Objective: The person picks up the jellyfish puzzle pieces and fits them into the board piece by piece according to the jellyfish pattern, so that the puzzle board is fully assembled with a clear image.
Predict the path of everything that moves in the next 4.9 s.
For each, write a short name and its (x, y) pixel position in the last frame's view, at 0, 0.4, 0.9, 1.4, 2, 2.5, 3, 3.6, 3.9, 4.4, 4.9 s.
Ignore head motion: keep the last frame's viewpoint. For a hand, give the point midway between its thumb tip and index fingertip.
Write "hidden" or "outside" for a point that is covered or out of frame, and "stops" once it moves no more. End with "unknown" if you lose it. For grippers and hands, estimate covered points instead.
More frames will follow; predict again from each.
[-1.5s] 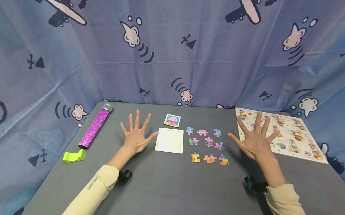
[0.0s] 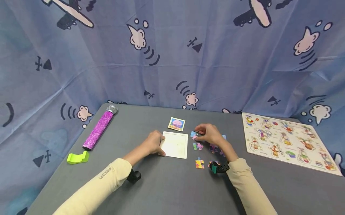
blue and pink corner puzzle piece: (194, 135) (194, 133) (194, 132) (196, 132) (192, 135) (186, 136) (178, 137) (172, 138) (169, 138) stops
right hand: (201, 134) (201, 133) (201, 131) (202, 130) (200, 133) (194, 135) (187, 135) (179, 136) (178, 137) stops

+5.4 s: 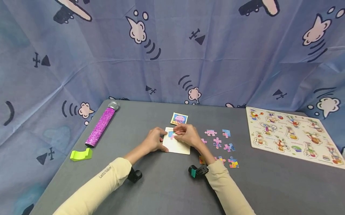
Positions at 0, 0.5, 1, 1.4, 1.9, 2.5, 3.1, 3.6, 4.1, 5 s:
right hand: (180, 134) (178, 133) (178, 132) (178, 132) (180, 130) (187, 128) (198, 127) (208, 127) (218, 129) (218, 133)

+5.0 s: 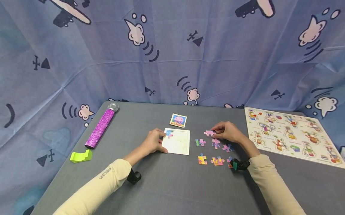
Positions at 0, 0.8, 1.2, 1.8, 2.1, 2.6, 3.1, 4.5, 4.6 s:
pink edge puzzle piece: (210, 133) (211, 128) (208, 129) (201, 131) (198, 131) (192, 131) (185, 131) (176, 133) (176, 133)
right hand: (217, 133) (218, 128) (217, 129) (209, 131) (206, 131) (200, 131) (194, 130) (183, 133) (183, 133)

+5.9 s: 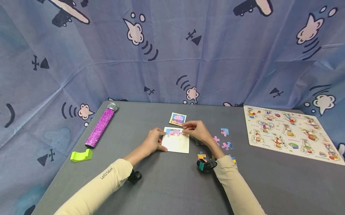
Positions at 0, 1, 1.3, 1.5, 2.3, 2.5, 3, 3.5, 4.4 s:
right hand: (188, 129) (209, 124) (216, 124) (222, 124) (233, 131) (232, 131) (233, 130) (234, 129) (230, 128)

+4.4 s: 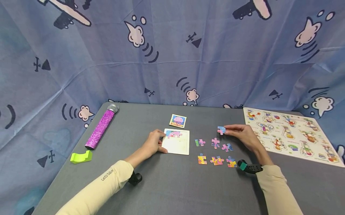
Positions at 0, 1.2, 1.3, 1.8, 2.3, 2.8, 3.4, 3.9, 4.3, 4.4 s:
blue and pink corner puzzle piece: (222, 130) (209, 131) (208, 131) (202, 131) (195, 131) (187, 133) (184, 134) stops
right hand: (230, 129) (217, 130) (216, 131) (210, 131) (204, 131) (196, 132) (192, 134) stops

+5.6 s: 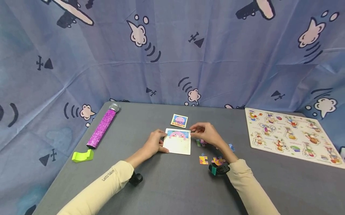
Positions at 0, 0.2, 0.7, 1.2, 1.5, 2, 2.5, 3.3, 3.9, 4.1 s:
green and pink edge puzzle piece: (201, 143) (201, 143) (201, 143) (202, 143) (202, 139) (201, 138) (199, 137) (185, 138) (177, 139) (175, 139)
right hand: (196, 132) (201, 132) (209, 142) (209, 143) (210, 140) (209, 138) (207, 138) (194, 139) (186, 140) (183, 139)

